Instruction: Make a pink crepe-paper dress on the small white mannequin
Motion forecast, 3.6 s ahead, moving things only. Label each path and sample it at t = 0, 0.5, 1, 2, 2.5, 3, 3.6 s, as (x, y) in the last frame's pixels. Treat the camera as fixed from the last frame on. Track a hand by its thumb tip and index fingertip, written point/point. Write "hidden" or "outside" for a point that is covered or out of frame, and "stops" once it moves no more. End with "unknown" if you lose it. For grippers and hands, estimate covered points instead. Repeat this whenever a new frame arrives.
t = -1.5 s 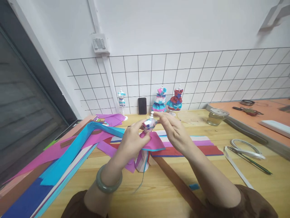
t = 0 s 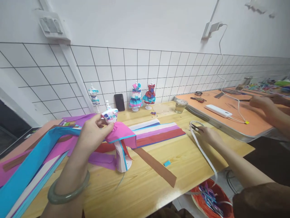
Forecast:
small white mannequin with pink crepe-paper dress: (118, 134) (120, 135) (121, 136) (124, 139) (126, 139) (122, 129) (118, 131)
yellow and green handled snips: (194, 128) hidden hidden (190, 128) (187, 130) (188, 133) (191, 133)
long thin green tool: (197, 129) (192, 123) (183, 119) hidden hidden hidden hidden
left hand: (114, 124)/(113, 118) (115, 125)/(115, 119) (118, 125)/(116, 121) (122, 127)/(121, 124) (123, 127)/(122, 125) (119, 122)/(111, 109) (119, 121)/(115, 110)
right hand: (200, 131)/(196, 131) (200, 122)/(197, 125) (185, 120)/(185, 116) (187, 132)/(191, 134) (187, 134)/(192, 136) (188, 136)/(189, 137) (188, 135)/(189, 136)

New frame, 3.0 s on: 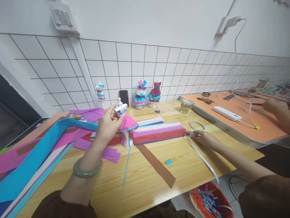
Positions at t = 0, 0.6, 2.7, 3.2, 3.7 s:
yellow and green handled snips: (193, 134) (194, 134) (201, 148) (205, 134) (202, 130)
white tape strip: (204, 159) (204, 159) (218, 169) (214, 162) (212, 161)
left hand: (124, 117)/(117, 104) (124, 116)/(120, 106) (191, 131)/(188, 131) (191, 132)/(189, 132) (194, 136)/(195, 137)
right hand: (192, 136)/(193, 137) (192, 136)/(193, 137) (211, 150)/(207, 149) (197, 136)/(196, 135) (193, 132)/(195, 132)

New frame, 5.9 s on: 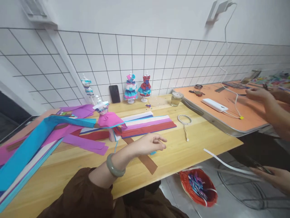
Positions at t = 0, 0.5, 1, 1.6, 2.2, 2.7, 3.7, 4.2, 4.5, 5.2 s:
small white mannequin with pink crepe-paper dress: (109, 121) (109, 121) (109, 121) (106, 125) (105, 128) (106, 129) stops
left hand: (167, 147)/(167, 143) (78, 110)/(76, 111) (105, 116)/(102, 101) (102, 113)/(103, 109) (102, 116)/(105, 112) (104, 117)/(106, 114) (105, 118)/(107, 115) (105, 117)/(107, 114) stops

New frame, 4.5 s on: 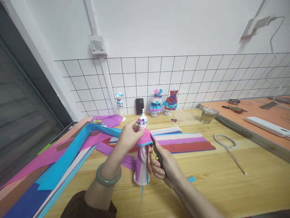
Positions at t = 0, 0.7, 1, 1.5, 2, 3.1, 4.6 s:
yellow and green handled snips: (156, 154) (156, 153) (157, 152) (157, 153) (158, 152) (158, 149) (157, 146)
left hand: (144, 130)/(144, 127) (146, 130)/(146, 127) (146, 130)/(146, 126) (147, 131)/(148, 126) (147, 130)/(147, 125) (150, 131)/(150, 127) (149, 132)/(150, 127)

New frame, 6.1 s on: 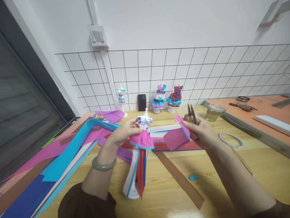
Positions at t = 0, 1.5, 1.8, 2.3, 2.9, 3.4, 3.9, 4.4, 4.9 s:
small white mannequin with pink crepe-paper dress: (141, 144) (141, 131) (144, 133) (147, 136) (147, 137) (148, 138) (152, 127) (155, 125) (156, 124)
yellow and green handled snips: (192, 116) (179, 158) stops
left hand: (145, 131)/(148, 121) (140, 119)/(139, 112) (145, 121)/(144, 114) (148, 127)/(150, 120) (149, 129)/(150, 121) (148, 133)/(153, 119) (148, 126)/(143, 110) (152, 128)/(155, 129) (153, 131)/(158, 130)
right hand: (181, 123)/(186, 123) (181, 161)/(180, 159) (171, 146)/(168, 136) (148, 124)/(141, 119) (148, 128)/(141, 123) (146, 129)/(143, 126) (154, 118)/(155, 119) (157, 116)/(157, 118) (160, 114)/(167, 120)

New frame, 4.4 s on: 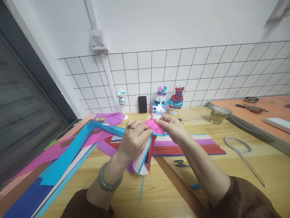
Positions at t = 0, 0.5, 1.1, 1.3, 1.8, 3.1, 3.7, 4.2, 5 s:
small white mannequin with pink crepe-paper dress: (153, 130) (154, 128) (154, 128) (154, 128) (154, 128) (155, 131) (154, 158) (151, 154) (146, 147)
left hand: (149, 133)/(153, 133) (151, 136)/(156, 135) (151, 135)/(158, 134) (148, 134)/(155, 130) (150, 135)/(153, 134) (141, 133)/(146, 125) (151, 144)/(143, 111) (148, 140)/(139, 109) (150, 132)/(138, 110)
right hand: (155, 120)/(156, 122) (158, 118)/(166, 124) (156, 119)/(158, 121) (157, 118)/(163, 123) (157, 118)/(160, 122) (162, 118)/(160, 116) (152, 139)/(141, 126) (150, 135)/(141, 120) (148, 135)/(150, 113)

